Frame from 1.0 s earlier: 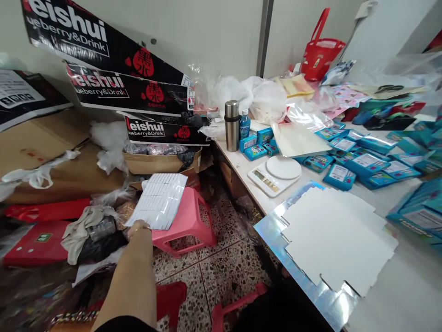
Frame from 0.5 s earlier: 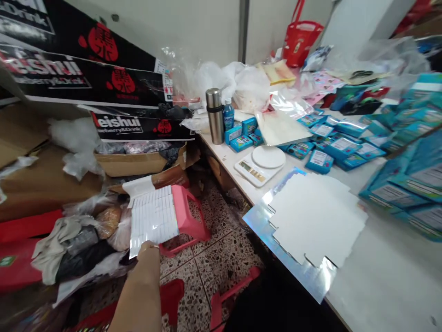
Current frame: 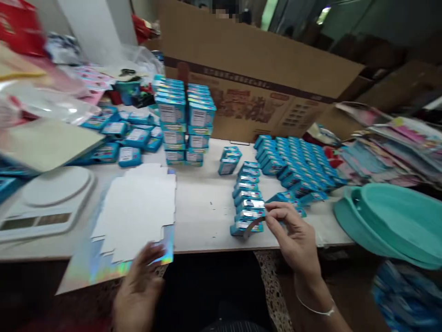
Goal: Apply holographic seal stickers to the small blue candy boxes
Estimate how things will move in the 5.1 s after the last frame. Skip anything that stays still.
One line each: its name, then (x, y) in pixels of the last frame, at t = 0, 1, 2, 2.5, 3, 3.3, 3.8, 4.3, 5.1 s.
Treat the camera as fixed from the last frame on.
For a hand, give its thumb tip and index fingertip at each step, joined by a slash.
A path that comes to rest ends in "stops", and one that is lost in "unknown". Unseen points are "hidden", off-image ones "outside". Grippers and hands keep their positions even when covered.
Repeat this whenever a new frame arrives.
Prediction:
holographic sticker sheet: (90, 258) (90, 258) (90, 258) (90, 258) (107, 259) (95, 258) (93, 266) (83, 268) (76, 256)
holographic seal sticker: (254, 225) (300, 217) (295, 216) hidden hidden hidden hidden hidden hidden
left hand: (189, 265)/(177, 233) (291, 215)/(283, 205) (285, 219)/(273, 209) (192, 232)/(191, 221) (77, 252)/(64, 251) (88, 270)/(84, 266) (83, 279)/(86, 280) (72, 284)/(94, 269) (80, 275)/(87, 283)
right hand: (269, 216)/(267, 222) (311, 213)/(308, 215) (308, 210)/(307, 204) unknown

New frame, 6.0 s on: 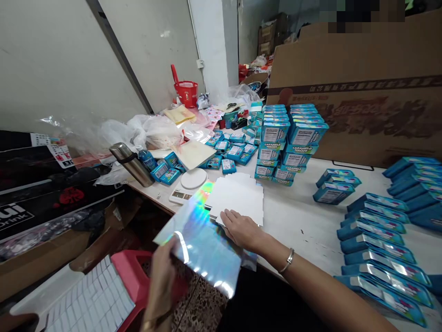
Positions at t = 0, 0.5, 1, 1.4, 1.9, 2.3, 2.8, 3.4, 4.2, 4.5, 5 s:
holographic sticker sheet: (200, 242) (215, 227) (231, 210) (366, 275) (388, 326) (358, 319) (344, 274) (340, 266) (333, 264) (333, 258) (331, 236)
right hand: (223, 228)/(217, 216) (233, 222)/(224, 213) (419, 277)/(385, 257) unknown

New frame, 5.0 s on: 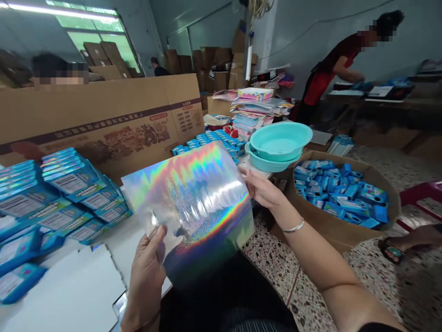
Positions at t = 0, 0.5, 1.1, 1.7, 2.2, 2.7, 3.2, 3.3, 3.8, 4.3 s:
holographic sticker sheet: (193, 210) (190, 205) (192, 273) (195, 241) (202, 248) (197, 227) (199, 234) (200, 238) (203, 253) (201, 255)
left hand: (163, 226)/(158, 226) (160, 236)/(157, 235) (206, 246)/(206, 245) (161, 263)/(156, 240) (169, 264)/(158, 237) (158, 258)/(148, 238) (159, 260)/(155, 261) (160, 259)/(156, 262) (188, 239)/(190, 236) (173, 231)/(179, 247)
right hand: (244, 173)/(232, 170) (237, 181)/(233, 177) (209, 212)/(200, 205) (224, 208)/(226, 200) (233, 219)/(232, 204) unknown

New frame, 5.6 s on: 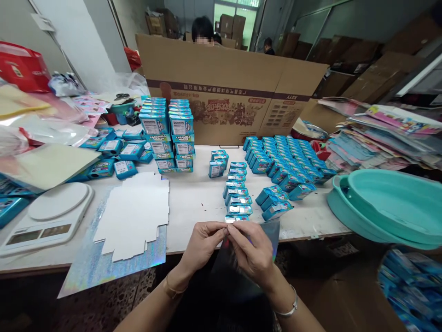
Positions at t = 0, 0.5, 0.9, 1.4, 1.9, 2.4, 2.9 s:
left hand: (234, 229)/(238, 232) (231, 231)/(235, 232) (232, 235)/(232, 236) (236, 233)/(231, 238) (236, 235)/(236, 237) (234, 229)/(232, 233) (238, 227)/(236, 233)
right hand: (235, 237)/(227, 225) (237, 240)/(231, 228) (236, 241)/(231, 234) (234, 242)/(230, 234) (242, 243)/(235, 236) (245, 245)/(235, 243) (237, 241)/(227, 228)

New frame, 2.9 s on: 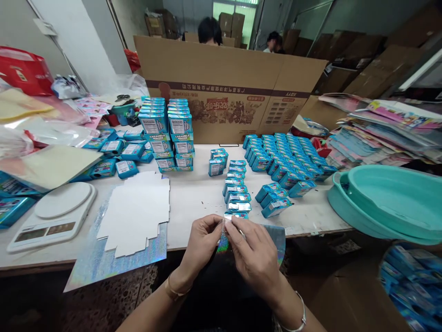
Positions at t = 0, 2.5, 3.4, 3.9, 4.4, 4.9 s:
holographic sticker sheet: (235, 258) (164, 205) (169, 210) (172, 213) stops
holographic seal sticker: hidden hidden (254, 188) (260, 191) (246, 183) (246, 186)
holographic seal sticker: hidden (283, 191) (289, 191) (292, 191) (276, 185) (272, 197)
left hand: (234, 222)/(234, 229) (211, 186)/(209, 180) (284, 207)/(260, 190) (291, 206)/(264, 189) (268, 192)/(253, 180) (268, 194)/(252, 183)
right hand: (234, 236)/(224, 224) (292, 185)/(287, 186) (321, 210)/(308, 198) (306, 197)/(296, 188) (282, 187)/(274, 180) (278, 190)/(271, 184)

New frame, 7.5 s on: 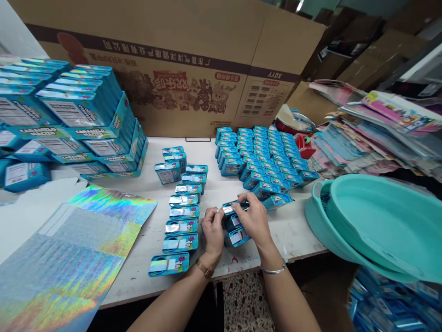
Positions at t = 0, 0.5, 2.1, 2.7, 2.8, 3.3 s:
small blue candy box: (234, 207) (221, 172) stops
small blue candy box: (278, 201) (278, 201) (278, 201) (273, 198) (276, 197) (268, 194)
left hand: (221, 210)/(222, 218) (224, 228)/(219, 218) (224, 276)/(230, 258) (272, 209)/(246, 175) (273, 209)/(247, 172) (268, 202)/(239, 170)
right hand: (236, 202)/(236, 203) (262, 202)/(261, 193) (274, 209)/(267, 174) (265, 204)/(270, 175) (267, 199)/(271, 175) (293, 184)/(278, 179)

